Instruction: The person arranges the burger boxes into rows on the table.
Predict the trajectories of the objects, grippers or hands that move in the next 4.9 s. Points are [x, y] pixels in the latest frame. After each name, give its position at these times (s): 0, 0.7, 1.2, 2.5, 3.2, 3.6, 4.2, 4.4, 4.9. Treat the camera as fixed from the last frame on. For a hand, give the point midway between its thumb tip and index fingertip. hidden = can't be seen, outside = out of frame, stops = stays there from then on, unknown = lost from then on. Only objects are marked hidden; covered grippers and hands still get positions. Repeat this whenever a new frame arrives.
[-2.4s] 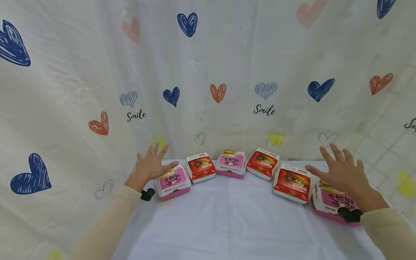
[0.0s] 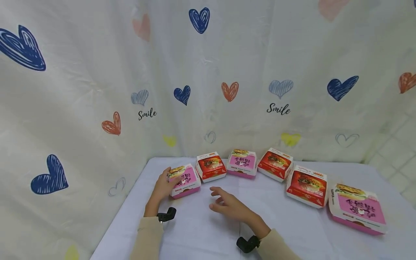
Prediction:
pink burger box: [184, 181] [182, 185] [187, 195] [204, 200] [204, 200] [204, 201] [206, 200] stops
left hand: [180, 173] [178, 175] [184, 183] [202, 188] [202, 195] stops
right hand: [214, 198] [199, 187] [205, 193] [224, 193] [224, 193] [224, 194] [224, 196] [225, 196] [228, 197]

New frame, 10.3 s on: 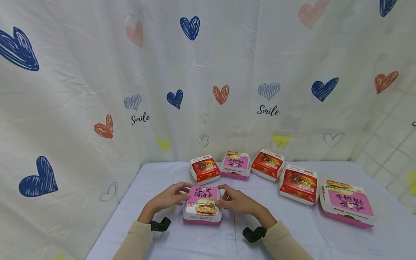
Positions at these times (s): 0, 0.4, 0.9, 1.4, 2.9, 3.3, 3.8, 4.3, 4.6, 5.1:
left hand: [198, 192] [198, 192] [196, 189] [192, 179] [197, 164] [196, 167] stops
right hand: [221, 196] [221, 196] [224, 195] [230, 188] [222, 174] stops

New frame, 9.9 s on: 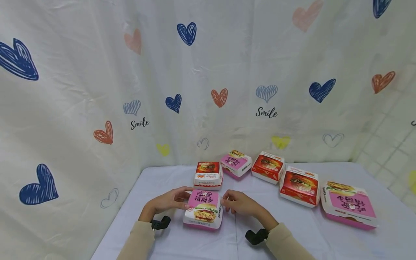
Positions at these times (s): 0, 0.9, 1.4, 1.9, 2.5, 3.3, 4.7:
pink burger box: [236, 163] [236, 163] [236, 163] [236, 163] [237, 164] [242, 165] [250, 171]
left hand: [198, 199] [197, 198] [196, 182] [213, 159] [233, 155] [241, 162] [253, 170]
right hand: [227, 203] [227, 203] [237, 192] [248, 179] [249, 173] [254, 171] [266, 172]

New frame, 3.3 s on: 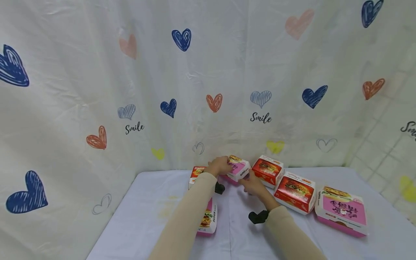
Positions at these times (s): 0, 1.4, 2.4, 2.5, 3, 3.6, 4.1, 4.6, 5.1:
pink burger box: [237, 169] [245, 176] [245, 181] stops
left hand: [236, 167] [248, 175] [248, 180] stops
right hand: [249, 175] [261, 177] [264, 178] stops

